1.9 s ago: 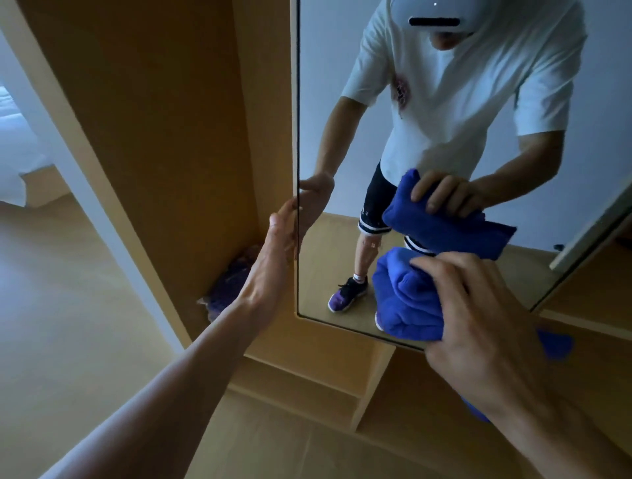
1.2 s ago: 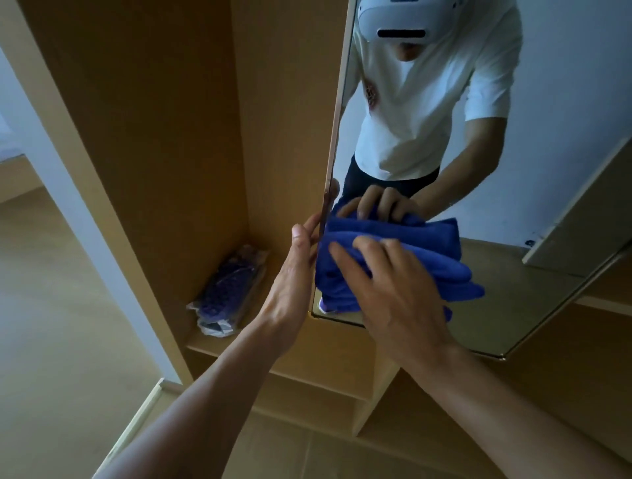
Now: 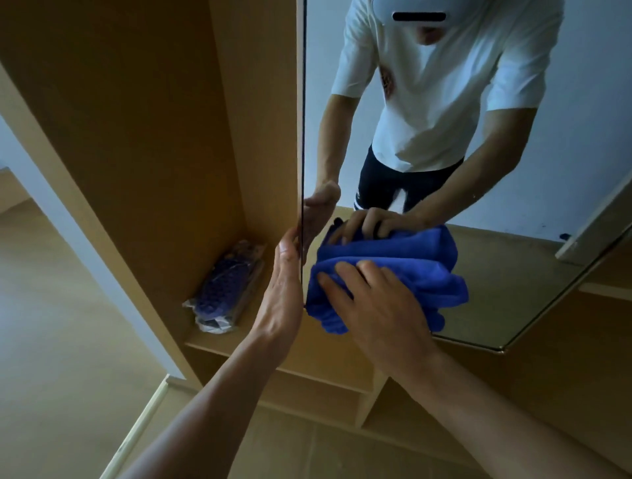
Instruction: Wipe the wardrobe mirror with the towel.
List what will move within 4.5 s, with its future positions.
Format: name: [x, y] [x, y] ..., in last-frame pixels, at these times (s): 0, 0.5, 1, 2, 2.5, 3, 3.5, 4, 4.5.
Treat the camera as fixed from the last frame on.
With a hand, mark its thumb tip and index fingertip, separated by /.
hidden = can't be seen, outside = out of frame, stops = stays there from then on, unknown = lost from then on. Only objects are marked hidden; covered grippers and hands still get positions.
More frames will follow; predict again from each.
blue towel: [387, 284] [434, 261] [488, 196] [422, 265] [432, 280] [524, 273] [590, 220] outside [566, 296]
left hand: [290, 237]/[302, 217] [308, 246]/[294, 220] [341, 260]/[295, 219] [336, 275]/[296, 220] [335, 279]/[299, 218] [346, 275]/[292, 221] [356, 275]/[294, 222] [362, 271]/[314, 207] [360, 273]/[312, 210]
right hand: [343, 299]/[329, 273] [407, 277]/[378, 234] [517, 207]/[495, 140] [398, 287]/[370, 245] [400, 296]/[370, 269] [490, 287]/[446, 255] [595, 241]/[548, 186] outside [590, 319]/[545, 261]

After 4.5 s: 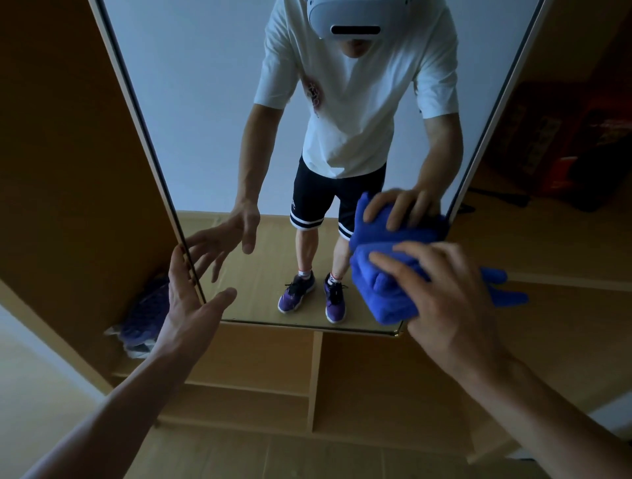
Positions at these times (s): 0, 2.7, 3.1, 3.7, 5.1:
blue towel: [405, 279] [178, 242] [233, 248] [311, 257] [236, 324]
left hand: [241, 279]/[183, 224] [171, 258]/[195, 247] unknown
right hand: [427, 298]/[384, 251] [190, 258]/[182, 194] unknown

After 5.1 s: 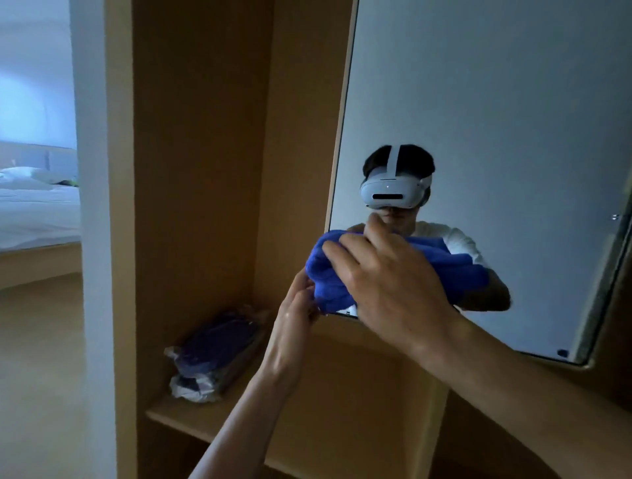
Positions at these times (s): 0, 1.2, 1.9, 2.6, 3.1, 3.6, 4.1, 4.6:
blue towel: [380, 272] [416, 264] [440, 337] [488, 353] [542, 306] [589, 257] [594, 304] [553, 349]
left hand: [317, 283]/[333, 265] [308, 271]/[334, 267] [343, 282]/[321, 259] [367, 302]/[319, 263] [368, 305]/[318, 264] [376, 304]/[317, 264] [374, 312]/[317, 265] [371, 314]/[318, 266]
right hand: [363, 275]/[339, 249] [405, 268]/[379, 233] [425, 346]/[392, 307] [472, 365]/[436, 327] [548, 319]/[505, 273] [605, 267]/[573, 217] [611, 316]/[562, 268] [564, 368]/[524, 319]

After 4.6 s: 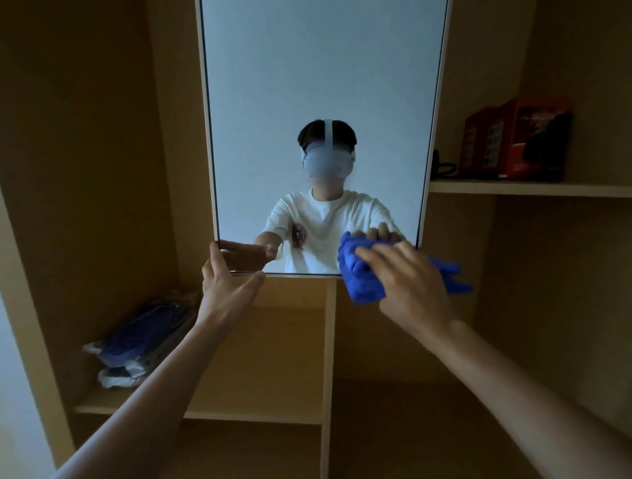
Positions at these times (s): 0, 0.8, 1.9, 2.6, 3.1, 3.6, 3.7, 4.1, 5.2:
blue towel: [385, 269] [334, 285] [304, 283] [369, 228] [220, 246] [315, 262] [279, 270] [261, 287] [299, 244]
left hand: [261, 269]/[212, 238] [243, 279]/[214, 240] [217, 250]/[220, 239] [211, 245]/[213, 230] [184, 239]/[230, 241] [174, 240]/[211, 235] [173, 238]/[213, 235] [173, 229]/[219, 236] [230, 226]/[210, 214]
right hand: [392, 280]/[367, 251] [321, 288]/[304, 269] [313, 291]/[299, 271] [364, 236]/[384, 221] [215, 254]/[228, 218] [324, 277]/[319, 253] [289, 287]/[282, 256] [227, 288]/[223, 272] unknown

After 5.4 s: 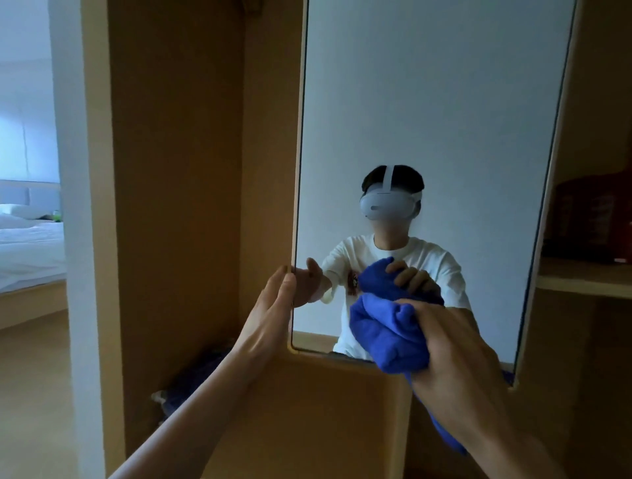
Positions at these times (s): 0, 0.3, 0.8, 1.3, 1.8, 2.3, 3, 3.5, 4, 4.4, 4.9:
blue towel: [397, 338] [387, 146] outside outside outside outside outside outside outside outside outside
left hand: [291, 269]/[291, 261] [315, 96]/[302, 111] outside outside outside outside outside outside outside outside outside
right hand: [408, 355]/[397, 328] [410, 168]/[380, 120] outside outside outside outside outside outside outside outside outside

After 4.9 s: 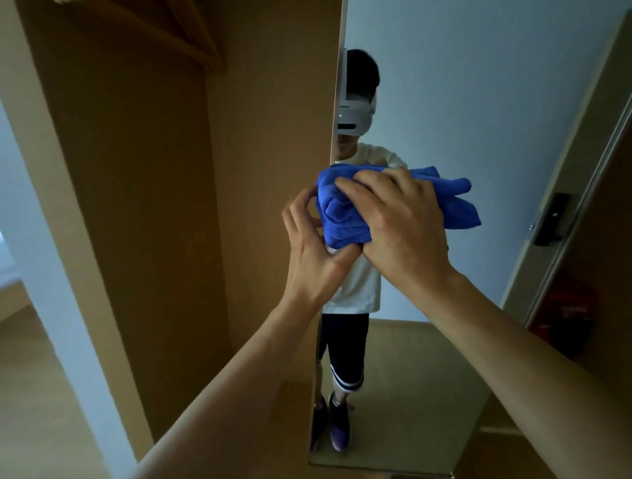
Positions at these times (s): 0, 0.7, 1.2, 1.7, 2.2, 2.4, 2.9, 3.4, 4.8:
blue towel: [380, 205] [373, 282] [367, 328] [353, 394] [348, 421] [347, 429] [346, 443] [341, 459] [403, 350]
left hand: [358, 240]/[322, 191] [351, 310]/[313, 267] [343, 350]/[309, 309] [335, 404]/[308, 373] [332, 425]/[302, 387] [332, 447]/[307, 400] [331, 469]/[313, 412] [309, 444]/[311, 420] [347, 297]/[342, 278]
right hand: [362, 212]/[348, 179] [351, 285]/[340, 257] [352, 328]/[337, 302] [336, 391]/[329, 370] [333, 417]/[326, 398] [329, 426]/[324, 407] [327, 443]/[325, 422] [326, 460]/[319, 438] [409, 366]/[380, 327]

